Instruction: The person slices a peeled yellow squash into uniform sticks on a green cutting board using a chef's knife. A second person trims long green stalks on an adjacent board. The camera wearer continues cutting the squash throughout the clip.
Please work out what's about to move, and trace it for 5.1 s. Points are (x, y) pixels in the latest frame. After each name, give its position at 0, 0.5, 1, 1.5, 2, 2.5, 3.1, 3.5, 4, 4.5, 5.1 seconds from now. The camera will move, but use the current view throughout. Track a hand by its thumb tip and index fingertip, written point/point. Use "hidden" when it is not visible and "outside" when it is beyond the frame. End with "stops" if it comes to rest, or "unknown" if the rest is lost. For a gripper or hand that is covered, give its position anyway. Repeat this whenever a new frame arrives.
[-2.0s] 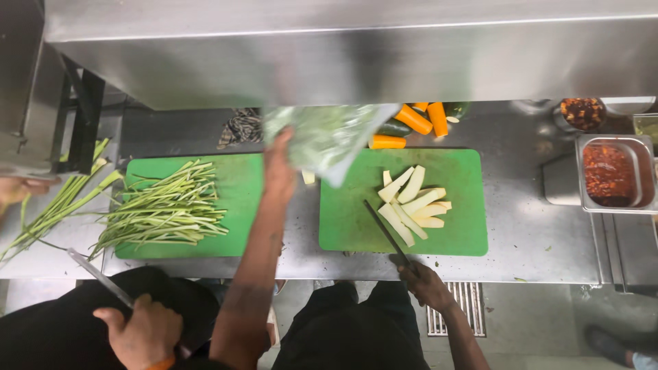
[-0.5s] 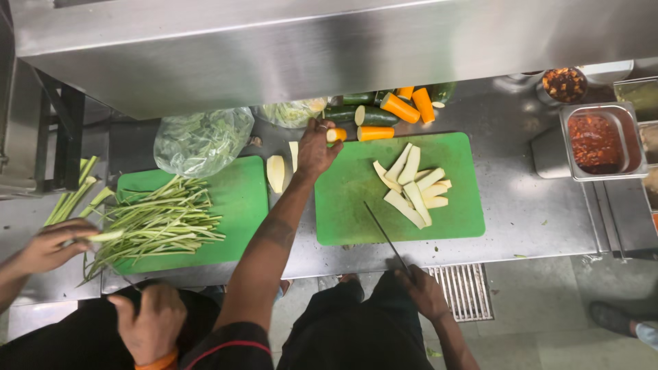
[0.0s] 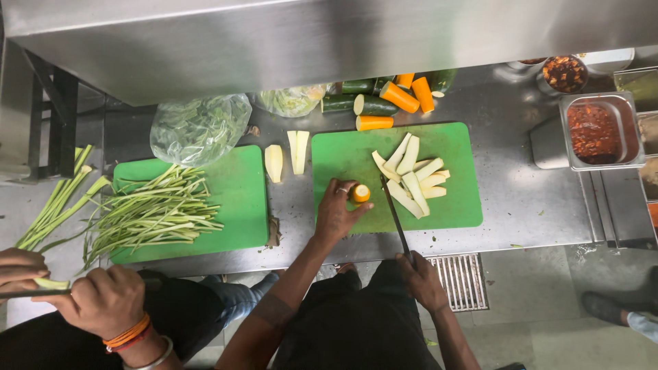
chef's knife: (397, 221) (379, 212) (378, 215) (376, 214) (374, 211) (375, 231) (384, 220) (384, 223) (375, 211) (373, 215) (370, 223)
left hand: (371, 206)/(356, 184) (363, 202)/(359, 189) (363, 200)/(360, 187) (363, 201)/(360, 186) (364, 202)/(360, 188) (364, 200)/(360, 186) (362, 199)/(360, 188) stops
right hand: (400, 256)/(403, 271) (387, 251)/(395, 256) (387, 252)/(395, 258) (380, 240)/(389, 245) (381, 248)/(387, 250) (378, 266)/(378, 262) (394, 256)/(402, 262) (391, 257)/(402, 263) (383, 246)/(392, 253) (376, 251)/(382, 253) (373, 257)/(377, 259)

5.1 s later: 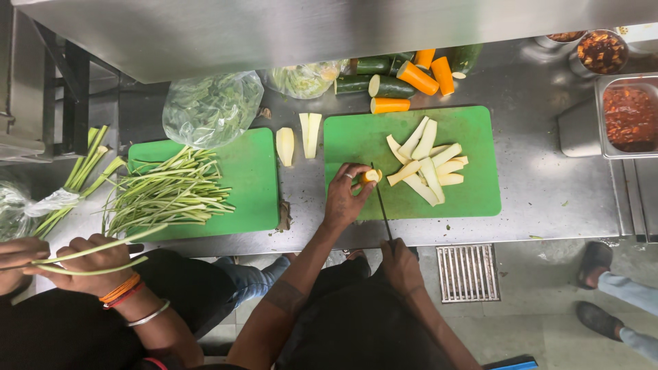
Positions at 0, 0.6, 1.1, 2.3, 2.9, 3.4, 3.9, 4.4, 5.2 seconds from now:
chef's knife: (383, 211) (400, 209) (389, 213) (383, 206) (382, 216) (393, 210) (390, 212) (387, 212) (380, 205)
right hand: (384, 245)/(389, 248) (407, 246)/(410, 254) (397, 249)/(409, 256) (387, 240)/(395, 247) (385, 250)/(391, 253) (401, 245)/(412, 254) (401, 246)/(414, 252) (392, 244)/(404, 247) (386, 239)/(395, 242)

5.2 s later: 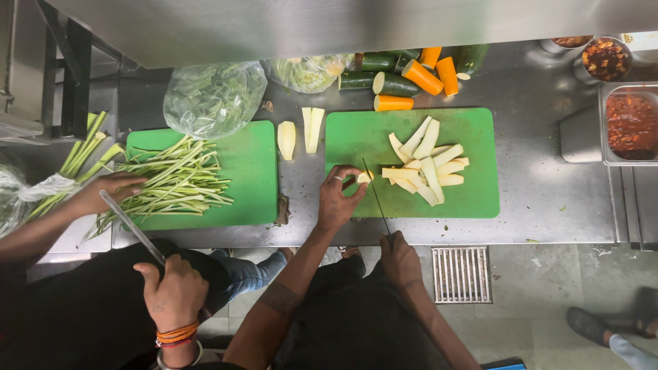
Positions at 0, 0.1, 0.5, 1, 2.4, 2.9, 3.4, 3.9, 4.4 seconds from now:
chef's knife: (378, 203) (378, 202) (390, 214) (392, 216) (381, 207) (381, 212) (383, 218) stops
yellow squash piece: (364, 178) (364, 177) (362, 180) (361, 178) (361, 179) (360, 179) (352, 182) stops
left hand: (366, 182)/(358, 171) (365, 182)/(358, 172) (359, 183)/(361, 169) (363, 182)/(356, 170) (364, 184)/(357, 172) (363, 184)/(356, 172) (349, 184)/(343, 170) (350, 191)/(351, 179) (354, 186)/(355, 175)
right hand: (383, 237)/(392, 241) (384, 241)/(394, 244) (395, 248)/(398, 262) (399, 244)/(410, 247) (386, 244)/(396, 245) (384, 247)/(394, 246) (392, 254)/(396, 265) (395, 251)/(405, 255) (395, 254)/(406, 255)

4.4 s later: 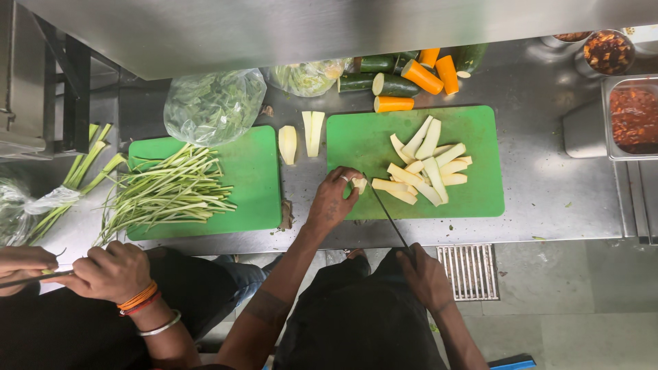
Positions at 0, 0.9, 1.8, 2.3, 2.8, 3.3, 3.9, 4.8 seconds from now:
chef's knife: (390, 218) (383, 215) (394, 212) (421, 199) (406, 201) (394, 207) (400, 195) (409, 201)
yellow squash piece: (358, 184) (357, 182) (304, 182) stops
yellow squash piece: (394, 104) (394, 104) (394, 104) (394, 104) (394, 104) (396, 105) (363, 96) (362, 157)
left hand: (357, 189)/(358, 178) (357, 187)/(356, 177) (376, 191)/(387, 179) (370, 160)/(358, 147) (387, 128)/(387, 105) (394, 116)/(405, 95) (389, 101)/(399, 88) (375, 167)/(365, 153)
right hand: (400, 255)/(412, 256) (394, 251)/(400, 249) (404, 247)/(409, 245) (434, 241)/(428, 234) (428, 239)/(435, 243) (417, 245)/(424, 249) (418, 239)/(418, 236) (422, 237)/(421, 251)

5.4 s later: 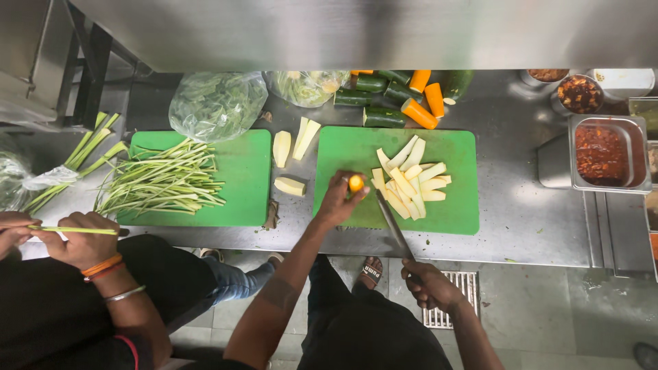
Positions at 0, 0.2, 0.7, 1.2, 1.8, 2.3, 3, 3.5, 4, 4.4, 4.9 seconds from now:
chef's knife: (394, 227) (396, 222) (384, 216) (383, 221) (381, 219) (381, 220) (379, 216) (371, 206) (386, 224) stops
yellow squash piece: (356, 183) (358, 195) (361, 199) (359, 197) (359, 195) (359, 195) (357, 190) stops
left hand: (368, 191)/(363, 179) (369, 205)/(361, 180) (370, 206)/(356, 189) (362, 205)/(355, 189) (361, 201)/(356, 189) (361, 200)/(357, 189) (359, 195)/(356, 183) (357, 193)/(353, 182) stops
right hand: (407, 259)/(407, 278) (406, 258)/(410, 276) (391, 252)/(402, 261) (393, 258)/(403, 266) (391, 256)/(402, 265) (386, 248)/(397, 253) (385, 246)/(395, 251) (382, 239)/(392, 244) (399, 260)/(405, 274) (395, 254)/(407, 260) (396, 255)/(409, 261)

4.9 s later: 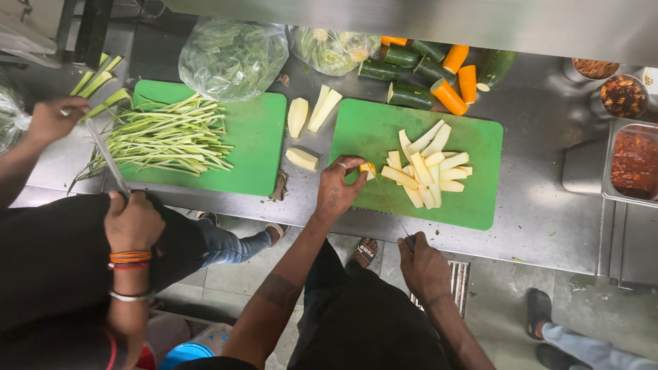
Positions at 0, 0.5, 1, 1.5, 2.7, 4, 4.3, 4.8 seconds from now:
chef's knife: (394, 211) (390, 204) (387, 197) (387, 198) (385, 205) (393, 209) (393, 213) (384, 198)
right hand: (401, 242)/(413, 249) (400, 237)/(413, 244) (393, 229)/(406, 236) (389, 227)/(401, 233) (389, 239)/(399, 244) (401, 249)/(411, 255) (399, 247)/(412, 253) (390, 237)/(400, 244)

